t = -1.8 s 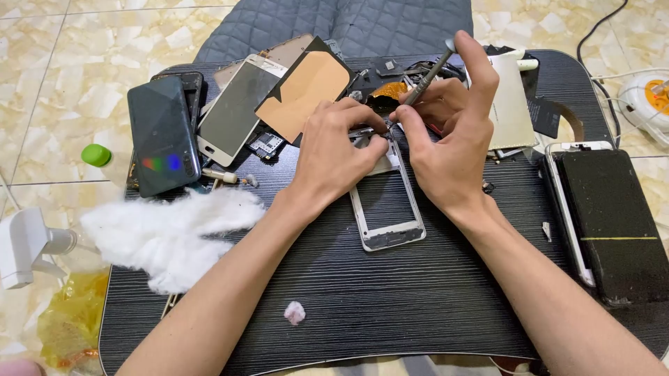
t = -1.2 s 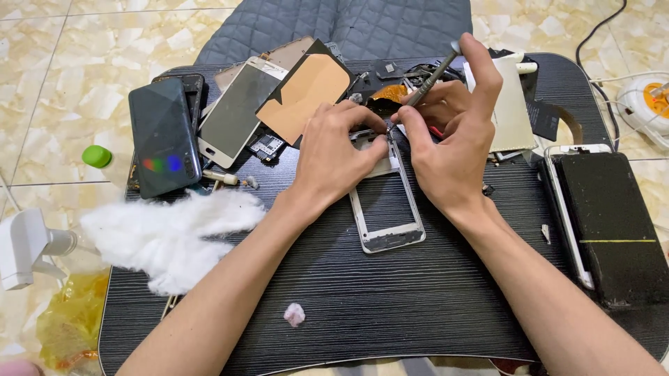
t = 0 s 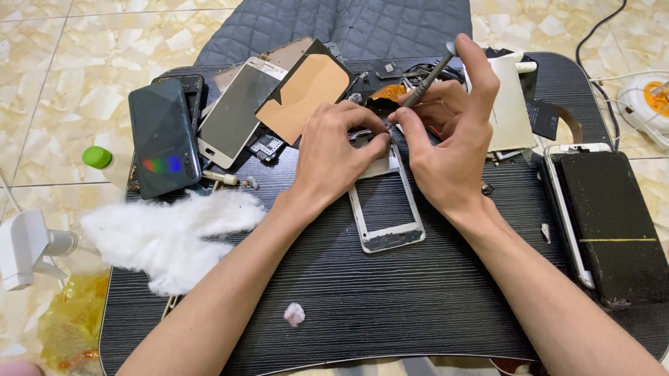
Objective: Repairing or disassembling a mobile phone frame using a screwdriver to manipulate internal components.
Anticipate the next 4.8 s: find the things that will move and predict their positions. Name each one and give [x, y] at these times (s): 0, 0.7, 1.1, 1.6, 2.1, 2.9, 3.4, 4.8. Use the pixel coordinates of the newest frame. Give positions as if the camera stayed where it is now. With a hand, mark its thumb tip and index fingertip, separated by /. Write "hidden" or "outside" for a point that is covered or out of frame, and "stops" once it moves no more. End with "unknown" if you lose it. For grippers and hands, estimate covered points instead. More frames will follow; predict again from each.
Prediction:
gray precision screwdriver: [423, 85] [420, 84] [419, 85] [418, 85] [418, 85] [419, 85] [416, 86] [410, 85]
right hand: [403, 112]/[462, 44] [402, 113]/[456, 44] [401, 114]/[453, 44] [399, 115]/[452, 43] [398, 116]/[451, 46] [399, 118]/[454, 46] [400, 115]/[448, 47] [393, 114]/[436, 46]

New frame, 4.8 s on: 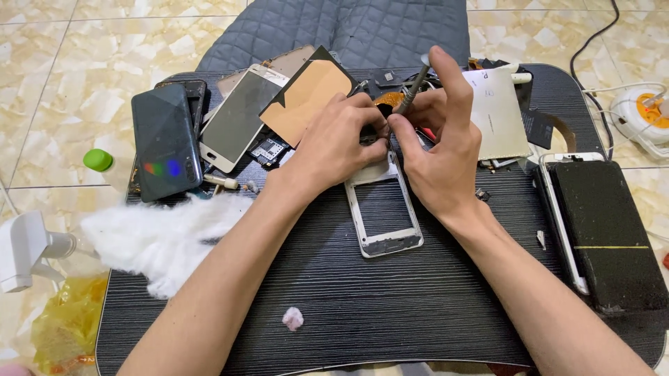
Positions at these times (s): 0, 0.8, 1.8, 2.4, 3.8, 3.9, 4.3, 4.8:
left hand: [381, 146]/[379, 138] [379, 144]/[376, 137] [378, 146]/[376, 137] [370, 151]/[376, 140] stops
right hand: [394, 120]/[437, 55] [394, 117]/[434, 55] [391, 121]/[432, 60] [393, 119]/[430, 62] [390, 120]/[438, 62] [394, 121]/[436, 61] [391, 118]/[435, 63] [389, 120]/[429, 67]

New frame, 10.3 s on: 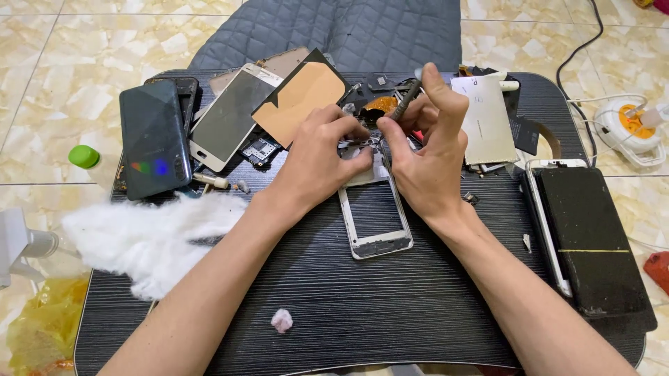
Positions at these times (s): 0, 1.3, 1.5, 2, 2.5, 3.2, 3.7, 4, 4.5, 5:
gray precision screwdriver: [402, 106] [423, 97] [425, 96] [433, 92] [433, 92] [419, 94] [408, 96] [408, 96] [420, 95] [411, 101]
white phone frame: [373, 200] [370, 197] [373, 196] [355, 188] [347, 183] [347, 185] stops
left hand: [366, 154]/[362, 140] [357, 149]/[357, 132] [368, 151]/[341, 125] [369, 147]/[341, 119] [357, 131]/[342, 126] [357, 126]/[342, 132] [358, 128]/[342, 133] [355, 129]/[342, 135] [337, 116]/[336, 114] [334, 113]/[336, 104]
right hand: [384, 123]/[429, 70] [403, 109]/[465, 60] [407, 108]/[467, 59] [413, 103]/[476, 54] [412, 103]/[474, 55] [401, 107]/[461, 57] [396, 112]/[445, 65] [396, 111]/[447, 63] [411, 106]/[464, 67] [405, 109]/[454, 82]

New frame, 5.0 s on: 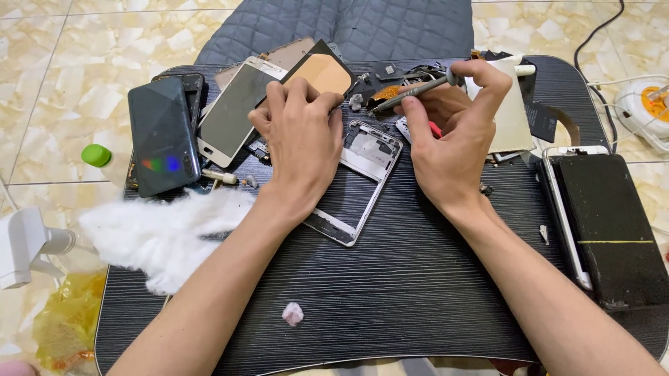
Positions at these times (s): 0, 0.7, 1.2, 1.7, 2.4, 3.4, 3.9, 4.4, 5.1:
gray precision screwdriver: [413, 92] [404, 97] [392, 103] [398, 98] [405, 99] [408, 85] [414, 83] [418, 85] [419, 88]
left hand: [336, 107]/[338, 98] [339, 117]/[338, 107] [338, 121]/[338, 116] [346, 116]/[343, 115] [350, 118]/[349, 115] [368, 138]/[362, 131] stops
right hand: [407, 101]/[456, 71] [407, 105]/[451, 78] [397, 112]/[434, 90] [403, 105]/[448, 86] [409, 105]/[456, 78] [387, 109]/[456, 32] [393, 104]/[456, 30] [395, 105]/[463, 35] [397, 106]/[462, 39]

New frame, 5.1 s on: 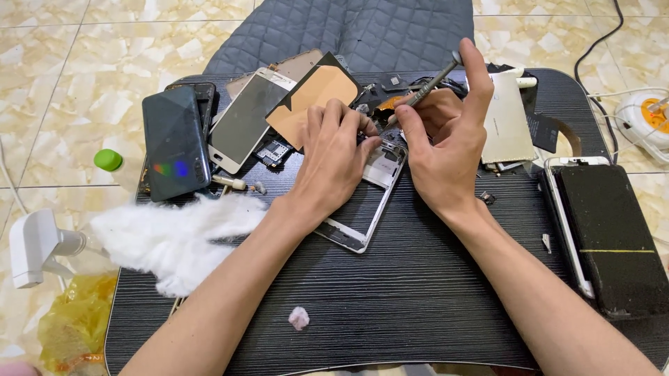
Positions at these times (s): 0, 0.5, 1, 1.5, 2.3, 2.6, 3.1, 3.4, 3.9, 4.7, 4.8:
gray precision screwdriver: [423, 93] [423, 92] [412, 95] [409, 97] [421, 93] [419, 94] [412, 95] [408, 95] [405, 96] [401, 98] [400, 99]
right hand: [402, 111]/[466, 46] [401, 112]/[464, 47] [392, 115]/[446, 52] [389, 118]/[441, 54] [400, 111]/[463, 47] [397, 114]/[460, 49] [393, 113]/[448, 52] [391, 115]/[441, 51] [389, 115]/[436, 53] [387, 121]/[431, 55] [386, 119]/[428, 57]

